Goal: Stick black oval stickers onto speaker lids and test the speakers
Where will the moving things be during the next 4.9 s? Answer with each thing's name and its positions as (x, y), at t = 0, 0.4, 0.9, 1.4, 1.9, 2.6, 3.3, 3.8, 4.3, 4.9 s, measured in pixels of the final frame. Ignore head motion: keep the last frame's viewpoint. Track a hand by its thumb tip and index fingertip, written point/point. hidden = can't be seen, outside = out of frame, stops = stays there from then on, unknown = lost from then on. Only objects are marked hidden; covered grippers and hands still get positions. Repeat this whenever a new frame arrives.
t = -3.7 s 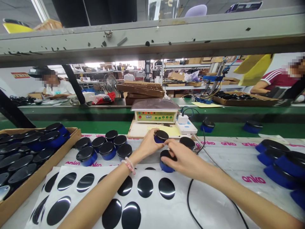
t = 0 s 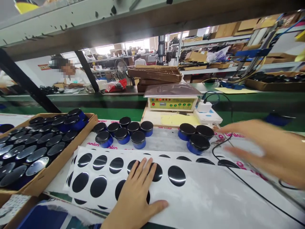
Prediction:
blue speaker with black lid: (147, 128) (147, 128) (147, 128) (168, 149) (182, 196) (182, 196) (183, 193) (158, 132) (141, 123) (121, 112)
blue speaker with black lid: (198, 144) (198, 144) (198, 144) (198, 144) (198, 144) (198, 144) (198, 144) (195, 144) (199, 145) (124, 166)
black oval sticker: (177, 176) (168, 176) (192, 170) (226, 189) (186, 197) (185, 196) (185, 195) (158, 130) (141, 121) (121, 109)
left hand: (163, 203)/(156, 165) (155, 198)/(151, 163) (155, 196)/(150, 161) (168, 157)/(170, 138) (189, 218)/(172, 168) (188, 217)/(173, 170) (187, 208)/(179, 171) (162, 141)/(167, 127) unknown

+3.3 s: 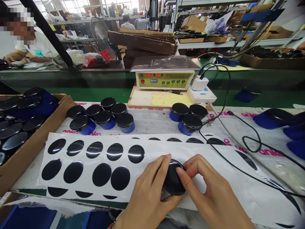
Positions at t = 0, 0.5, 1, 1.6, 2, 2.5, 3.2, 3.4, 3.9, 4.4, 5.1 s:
blue speaker with black lid: (173, 177) (147, 113) (122, 101) (88, 86) stops
blue speaker with black lid: (190, 125) (187, 124) (192, 125) (107, 153) (128, 156) (139, 104) (136, 110) stops
blue speaker with black lid: (198, 112) (198, 112) (198, 112) (198, 112) (194, 114) (202, 118) (113, 156) (112, 155) (116, 154) (165, 170) (168, 171)
black oval sticker: (174, 177) (147, 110) (122, 98) (87, 82) stops
black oval sticker: (136, 153) (136, 153) (136, 153) (136, 153) (136, 153) (136, 153) (136, 154) (136, 154) (146, 158) (183, 177) (168, 170)
left hand: (175, 187)/(170, 155) (151, 124)/(158, 107) unknown
right hand: (180, 169)/(189, 182) (184, 125)/(182, 113) (191, 129)/(180, 123) (134, 159)/(128, 149) (189, 113)/(185, 105) (200, 115)/(192, 112) (139, 167)/(130, 153) (140, 166)/(127, 154) (150, 160)/(147, 163) (190, 174)/(196, 179) (172, 161)/(175, 172)

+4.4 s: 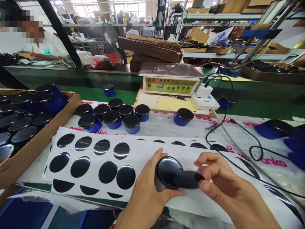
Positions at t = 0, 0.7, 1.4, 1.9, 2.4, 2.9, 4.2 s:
blue speaker with black lid: (183, 117) (183, 117) (183, 117) (183, 117) (182, 118) (184, 150) (104, 158)
blue speaker with black lid: (169, 173) (170, 174) (170, 174) (169, 172) (136, 92) (119, 93) (119, 93)
black oval sticker: (188, 180) (171, 173) (171, 173) (170, 172) (136, 90) (119, 90) (119, 90)
black oval sticker: (126, 177) (126, 177) (126, 177) (126, 177) (126, 177) (126, 177) (132, 194)
left hand: (177, 190)/(160, 149) (179, 190)/(163, 150) (175, 188)/(162, 149) (171, 183)/(175, 157) (147, 102)/(147, 88) (157, 131)/(158, 103) (114, 160)/(102, 144)
right hand: (198, 177)/(203, 182) (180, 163)/(182, 174) (179, 165)/(183, 175) (187, 156)/(205, 169) (180, 116)/(174, 113) (189, 160)/(174, 153) (141, 196)/(139, 207)

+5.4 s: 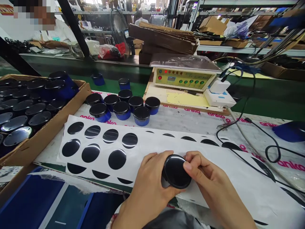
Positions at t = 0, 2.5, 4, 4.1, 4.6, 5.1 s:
blue speaker with black lid: (152, 105) (152, 105) (163, 169) (164, 169) (162, 169) (161, 168)
blue speaker with black lid: (176, 172) hidden (106, 76) stops
black oval sticker: (178, 171) hidden (105, 73) stops
black oval sticker: (117, 159) (117, 159) (172, 168) (168, 170) (164, 168) (163, 167)
left hand: (182, 189)/(175, 155) (159, 82)/(152, 82) (171, 186)/(155, 141) (171, 186)/(155, 141) (174, 187)/(157, 143) (172, 183)/(157, 144)
right hand: (186, 163)/(191, 174) (303, 124)/(301, 123) (182, 160)/(185, 173) (178, 160)/(182, 174) (173, 161)/(178, 173) (171, 157)/(179, 171)

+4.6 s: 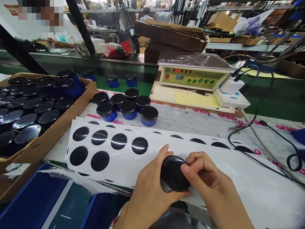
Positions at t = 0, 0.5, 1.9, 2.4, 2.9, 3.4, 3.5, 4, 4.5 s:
blue speaker with black lid: (174, 174) (175, 174) (126, 79) stops
blue speaker with black lid: (149, 116) (149, 116) (149, 116) (121, 140) (124, 146) (169, 172) stops
black oval sticker: (176, 173) (177, 173) (126, 75) stops
black oval sticker: (140, 146) (140, 146) (139, 146) (141, 150) (159, 156) (171, 172) (170, 172) stops
left hand: (184, 192)/(167, 146) (183, 188)/(167, 147) (145, 124)/(158, 110) (107, 142)/(111, 133) (131, 149)/(115, 132) (172, 188)/(156, 146) (173, 189)/(157, 147) (173, 187)/(160, 148) (171, 186)/(159, 148)
right hand: (185, 166)/(190, 178) (183, 161)/(191, 177) (139, 160)/(134, 142) (140, 152)/(136, 148) (170, 157)/(168, 159) (176, 152)/(183, 166) (175, 153)/(182, 167) (172, 155)/(178, 166) (173, 156)/(178, 166)

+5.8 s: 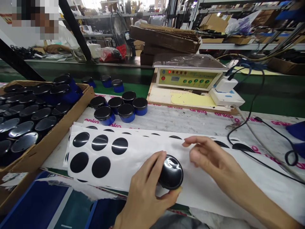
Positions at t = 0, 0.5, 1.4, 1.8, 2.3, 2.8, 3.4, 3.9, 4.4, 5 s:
blue speaker with black lid: (170, 172) (164, 120) (117, 89) stops
blue speaker with black lid: (140, 106) (140, 106) (87, 146) (89, 147) (151, 165) (150, 165) (149, 165) (149, 166) (150, 165) (152, 164)
black oval sticker: (171, 172) (167, 118) (117, 86) stops
black oval sticker: (120, 146) (120, 146) (116, 149) (122, 152) (157, 154) (150, 164) stops
left hand: (168, 181)/(166, 153) (145, 155)/(144, 126) (76, 145)/(84, 136) (78, 146)/(82, 137) (156, 178)/(136, 145) (156, 174)/(137, 145) (156, 173)/(138, 145) (156, 172)/(138, 146) (156, 171)/(137, 145) (148, 177)/(153, 153)
right hand: (190, 152)/(184, 145) (157, 128)/(155, 111) (118, 157)/(108, 149) (122, 150)/(122, 153) (155, 144)/(163, 152) (152, 147)/(156, 158) (149, 149)/(156, 158) (151, 152)/(157, 159) (150, 153)/(157, 160) (156, 193)/(142, 145)

